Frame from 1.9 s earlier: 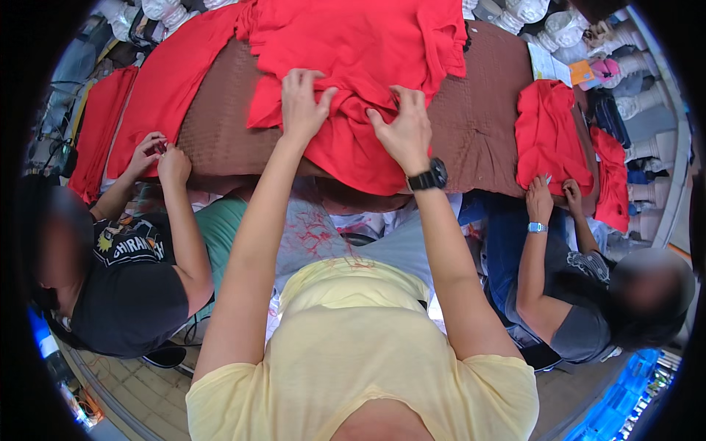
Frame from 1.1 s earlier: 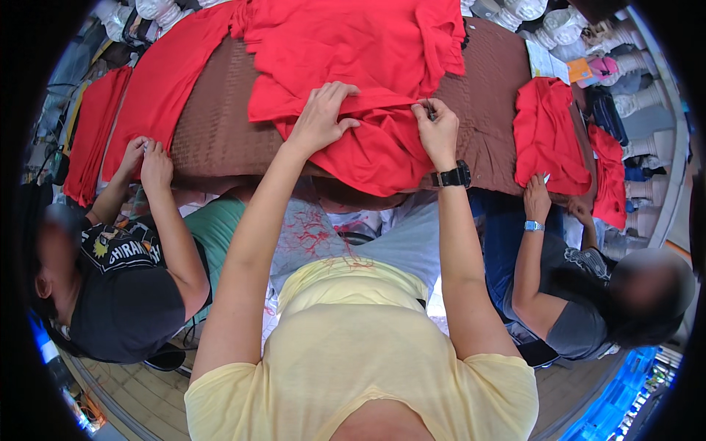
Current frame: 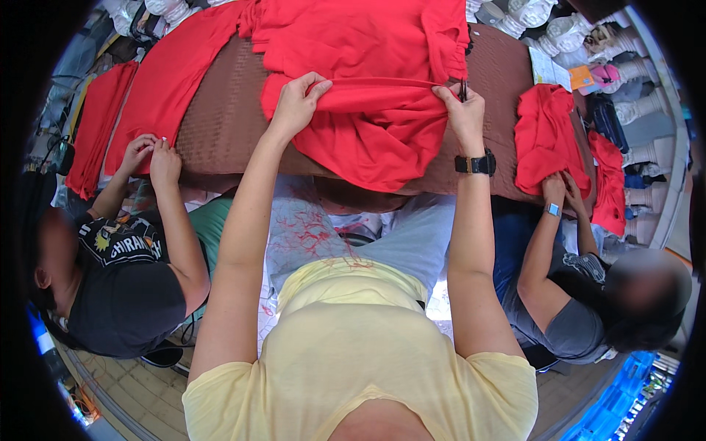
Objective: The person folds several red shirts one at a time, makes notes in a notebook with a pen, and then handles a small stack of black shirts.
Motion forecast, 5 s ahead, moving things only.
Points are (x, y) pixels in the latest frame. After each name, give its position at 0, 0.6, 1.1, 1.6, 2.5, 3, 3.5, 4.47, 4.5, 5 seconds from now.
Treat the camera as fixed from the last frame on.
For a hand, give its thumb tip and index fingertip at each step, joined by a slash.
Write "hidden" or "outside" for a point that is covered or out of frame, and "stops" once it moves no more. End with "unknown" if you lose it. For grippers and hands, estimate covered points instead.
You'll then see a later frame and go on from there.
red T-shirt: (364, 99) (368, 111) (362, 102) (359, 96) (369, 106) (369, 109) stops
green thread snips: (463, 92) (480, 112) (451, 112) (413, 115) (400, 145) (403, 150) (392, 155) (387, 146) (387, 145) (376, 146)
left hand: (329, 83)/(326, 84) (298, 94)/(310, 82) (312, 83)/(322, 49) (358, 140)/(366, 132) (371, 151)/(365, 145) (370, 151)/(363, 148) (362, 150)/(359, 148) stops
right hand: (436, 87)/(443, 99) (461, 98)/(464, 106) (362, 107)/(369, 103) (396, 108)/(398, 104) (385, 147)/(385, 136) (391, 145)/(396, 137) (385, 155)/(388, 151) (383, 149)/(387, 145) stops

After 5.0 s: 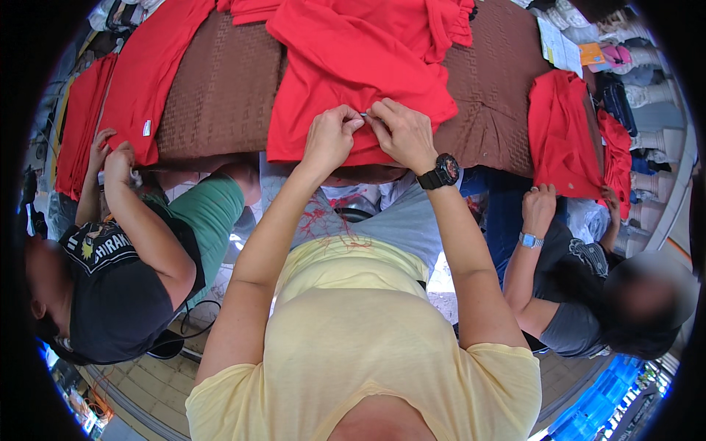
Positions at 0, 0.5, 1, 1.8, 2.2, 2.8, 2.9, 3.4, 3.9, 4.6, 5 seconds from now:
red T-shirt: (362, 79) (363, 80) (362, 81) (360, 86) (361, 86) (359, 85) (359, 84) (361, 77) (355, 71) (357, 62) (353, 58)
green thread snips: (371, 116) (388, 151) (401, 151) (400, 151) (390, 155) (404, 129) (403, 127) (391, 87) (349, 78) (345, 85) (340, 82)
left hand: (358, 121)/(355, 119) (353, 152)/(347, 136) (329, 187)/(322, 183) (323, 150)/(318, 134) (350, 146)/(341, 135) (310, 119)/(305, 113) (297, 110)/(292, 101) (320, 106)/(322, 97) (278, 94)/(276, 88) (309, 78)/(306, 81) (296, 66)/(296, 68)
right hand: (373, 118)/(378, 114) (370, 144)/(370, 156) (379, 146)/(382, 155) (376, 143)/(382, 153) (370, 145)/(375, 155) (385, 123)/(388, 109) (386, 119)/(387, 101) (377, 96)/(384, 81) (333, 82)/(333, 71) (328, 89)/(331, 74) (327, 83)/(333, 74)

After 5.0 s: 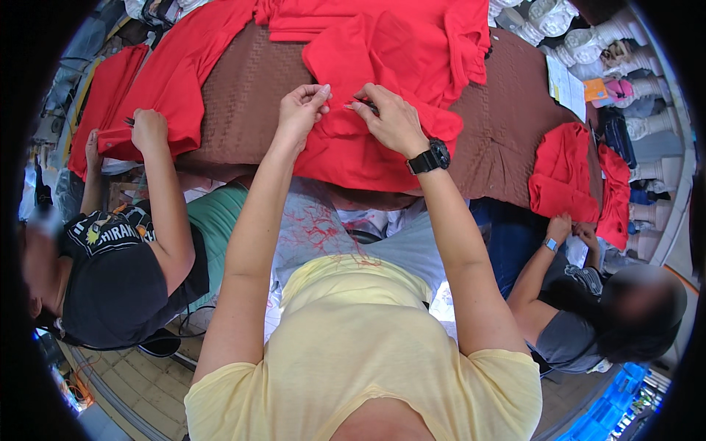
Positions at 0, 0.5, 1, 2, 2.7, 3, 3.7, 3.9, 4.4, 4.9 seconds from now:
red T-shirt: (381, 86) (380, 86) (380, 90) (383, 91) (381, 93) (381, 95) (382, 101) (382, 102) (384, 94) (359, 106)
green thread snips: (367, 107) (361, 112) (387, 113) (379, 116) (366, 129) (371, 125) (356, 153) (355, 150) (461, 128) (487, 138)
left hand: (327, 86)/(326, 89) (330, 88)/(330, 92) (337, 154)/(331, 154) (336, 118)/(332, 113) (342, 142)/(334, 139) (340, 134)/(336, 133) (340, 147)/(339, 147) (339, 146)/(335, 144) (335, 121)/(334, 102) (234, 195)/(250, 176)
right hand: (356, 107)/(361, 99) (348, 113)/(352, 107) (365, 109)/(375, 102) (356, 125)/(371, 109) (361, 135)/(359, 124) (366, 130)/(365, 121) (356, 136)/(350, 163) (356, 136)/(353, 162) (447, 121)/(453, 115) (480, 143)/(491, 132)

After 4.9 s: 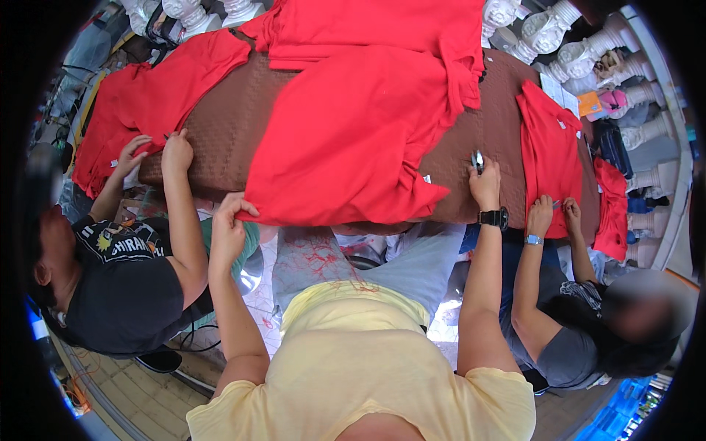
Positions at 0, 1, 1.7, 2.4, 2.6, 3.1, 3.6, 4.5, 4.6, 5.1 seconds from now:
red T-shirt: (353, 138) (371, 149) (305, 88) (394, 62) (376, 52) (388, 35) (382, 43) (378, 21) (376, 39) hidden
left hand: (237, 223)/(251, 205) (293, 216)/(286, 201) (228, 125)/(245, 111) (232, 82)/(256, 68) (183, 31)/(201, 18) outside outside outside outside (293, 293)/(296, 251)
right hand: (471, 167)/(482, 156) (356, 141)/(331, 131) (414, 5)/outside (560, 8)/outside (580, 24)/(560, 4) (577, 34)/(566, 21) (595, 55)/(598, 41) outside (523, 15)/(524, 9) (352, 278)/(351, 260)

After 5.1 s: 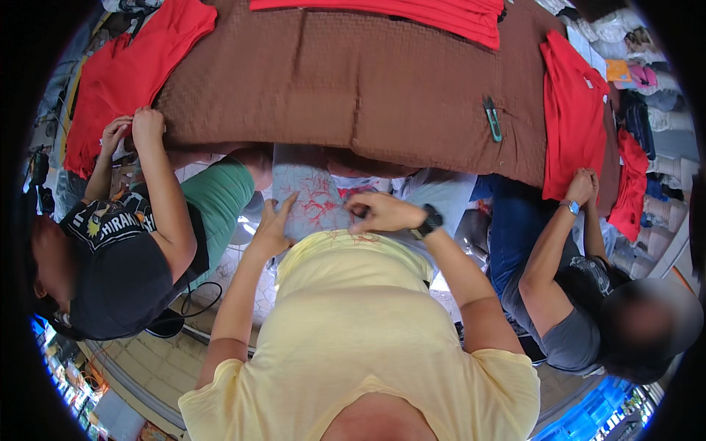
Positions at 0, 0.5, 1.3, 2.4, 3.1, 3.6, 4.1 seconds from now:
green thread snips: (492, 119) (492, 119) (492, 119) (492, 119) (495, 119) (500, 92) (499, 92)
stack of red shirts: (397, 9) (397, 9) (397, 9) outside (384, 10) stops
left hand: (290, 242)/(293, 198) (332, 163)/(336, 149) (330, 57)/(336, 16) outside (345, 9)/outside outside outside
right hand: (352, 227)/(351, 208) (356, 194)/(358, 181) (433, 55)/(448, 32) (500, 31)/(505, 23) (489, 114)/(495, 111) (498, 87)/(503, 80) outside

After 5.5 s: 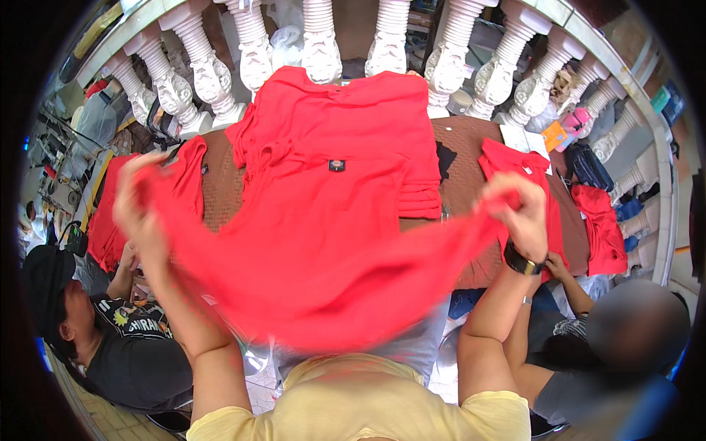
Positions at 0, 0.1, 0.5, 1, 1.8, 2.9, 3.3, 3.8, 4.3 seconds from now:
red T-shirt: (325, 259) (329, 215) (336, 163) (348, 137) (349, 131) (340, 115) (335, 159) (353, 96) hidden
left hand: (155, 174)/(162, 156) (197, 135)/(207, 120) (278, 79)/(278, 80) (247, 112)/(259, 99) (197, 234)/(208, 221) (195, 103)/(215, 84) (263, 116)/(266, 112) (202, 137)/(215, 122) unknown
right hand: (492, 205)/(489, 198) (465, 155)/(465, 149) (417, 88)/(421, 86) (429, 111)/(429, 106) (448, 190)/(445, 174) (451, 108)/(446, 99) (409, 109)/(412, 101) (471, 136)/(467, 118) (631, 68)/(613, 59)

